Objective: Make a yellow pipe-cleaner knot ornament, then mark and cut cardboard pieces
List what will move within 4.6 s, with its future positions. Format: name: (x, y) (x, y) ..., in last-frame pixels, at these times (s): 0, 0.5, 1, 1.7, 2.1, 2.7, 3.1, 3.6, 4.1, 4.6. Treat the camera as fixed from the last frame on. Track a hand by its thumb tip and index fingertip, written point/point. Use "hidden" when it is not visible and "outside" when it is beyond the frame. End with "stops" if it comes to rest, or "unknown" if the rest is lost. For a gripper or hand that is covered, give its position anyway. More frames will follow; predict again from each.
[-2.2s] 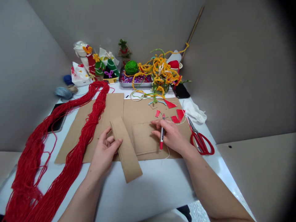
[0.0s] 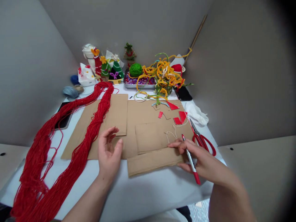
long cardboard strip: (156, 160) (158, 155) (159, 163) (146, 151) (140, 146) (132, 153) (132, 153) (138, 154) (145, 147) (149, 146)
red and silver marker: (191, 159) (192, 156) (195, 163) (175, 165) (163, 167) (168, 167) (177, 153) (170, 157) (168, 164) (176, 159)
left hand: (121, 139)/(115, 129) (122, 140)/(117, 130) (123, 141)/(120, 132) (122, 141)/(118, 132) (127, 140)/(120, 132) (125, 137)/(119, 129) (127, 136)/(123, 131) (131, 140)/(124, 131) (139, 149)/(126, 134) (128, 139)/(121, 130)
right hand: (181, 165)/(183, 157) (181, 160)/(185, 153) (185, 169)/(188, 161) (163, 168)/(171, 161) (151, 167)/(160, 162) (157, 162)/(163, 162) (168, 149)/(172, 151) (160, 155)/(164, 154) (162, 162)/(163, 161) (172, 156)/(171, 158)

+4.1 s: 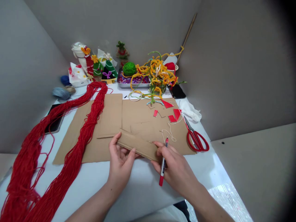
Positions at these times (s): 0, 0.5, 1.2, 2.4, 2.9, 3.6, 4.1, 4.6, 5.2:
long cardboard strip: (141, 147) (145, 145) (126, 153) (164, 109) (157, 121) (153, 128) stops
square cardboard piece: (143, 132) (143, 132) (143, 132) (145, 139) (131, 130) (128, 137) stops
red and silver marker: (164, 162) (171, 156) (163, 163) (179, 117) (172, 126) (165, 132) (165, 132) (165, 132) (167, 129)
left hand: (134, 148)/(120, 134) (123, 139)/(116, 131) (125, 139)/(126, 136) (142, 136)/(135, 123) (132, 121)/(129, 118) (133, 125)/(132, 121) (133, 125)/(132, 122) stops
right hand: (157, 160)/(158, 160) (167, 154)/(166, 156) (150, 162)/(158, 159) (169, 122)/(174, 115) (166, 130)/(167, 124) (164, 135)/(159, 133) (166, 134)/(159, 133) (163, 133)/(159, 133) (158, 130)/(161, 128)

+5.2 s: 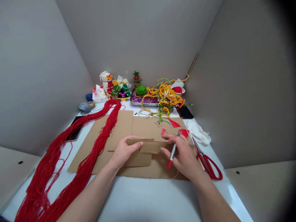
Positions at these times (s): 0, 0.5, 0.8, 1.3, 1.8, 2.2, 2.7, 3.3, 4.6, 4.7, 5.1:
long cardboard strip: (161, 147) (162, 150) (161, 150) (162, 151) (161, 151) (161, 151) (161, 151) (161, 151) (161, 155) stops
square cardboard piece: (139, 153) (140, 154) (140, 155) (140, 156) (140, 156) (140, 156) (140, 156) (140, 156) (135, 136) (139, 139) (138, 136)
red and silver marker: (174, 149) (170, 147) (169, 145) (169, 143) (168, 142) (168, 142) (168, 142) (168, 142) (166, 144) stops
left hand: (143, 143)/(142, 140) (144, 145)/(145, 143) (144, 146)/(144, 143) (145, 148)/(145, 145) (145, 147)/(145, 145) (145, 148)/(146, 145) (145, 148)/(146, 145) (145, 148)/(146, 145) (132, 135)/(130, 129) (135, 140)/(135, 133) (135, 136)/(134, 127)
right hand: (166, 149)/(169, 148) (164, 145)/(166, 145) (163, 145)/(166, 144) (164, 149)/(165, 142) (163, 149)/(164, 142) (164, 149)/(165, 141) (164, 149)/(165, 141) (164, 149)/(164, 142) (163, 151)/(162, 144) stops

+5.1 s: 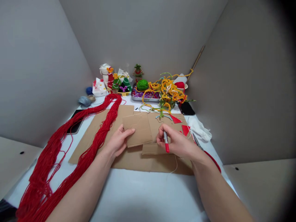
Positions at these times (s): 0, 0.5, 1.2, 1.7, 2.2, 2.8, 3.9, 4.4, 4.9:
square cardboard piece: (138, 130) (143, 128) (144, 127) stops
left hand: (135, 130)/(134, 121) (138, 133)/(140, 126) (139, 136)/(142, 128) (142, 142)/(142, 130) stops

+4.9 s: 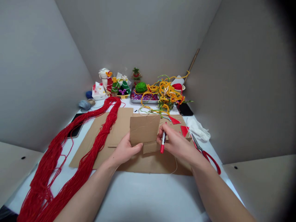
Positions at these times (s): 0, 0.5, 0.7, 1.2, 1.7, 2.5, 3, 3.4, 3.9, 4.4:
long cardboard strip: (160, 147) (160, 147) (160, 147) (160, 147) (162, 138) (157, 136) (160, 135) stops
square cardboard piece: (144, 129) (145, 130) (145, 130) (145, 130) (129, 121) (132, 130) (139, 135) stops
red and silver marker: (163, 139) (163, 139) (164, 139) (164, 139) (168, 131) (169, 138) (160, 160) (159, 165) (157, 164) (157, 163)
left hand: (144, 143)/(142, 132) (144, 143)/(143, 132) (144, 143)/(142, 132) (144, 143)/(143, 132) (134, 133)/(127, 122) (135, 144)/(131, 133) (143, 151)/(139, 139) (141, 150)/(138, 140) stops
right hand: (162, 143)/(161, 138) (162, 143)/(161, 138) (163, 143)/(161, 137) (162, 143)/(161, 138) (167, 135)/(165, 130) (156, 129)/(152, 125) (145, 153)/(147, 153) (145, 155)/(148, 158) stops

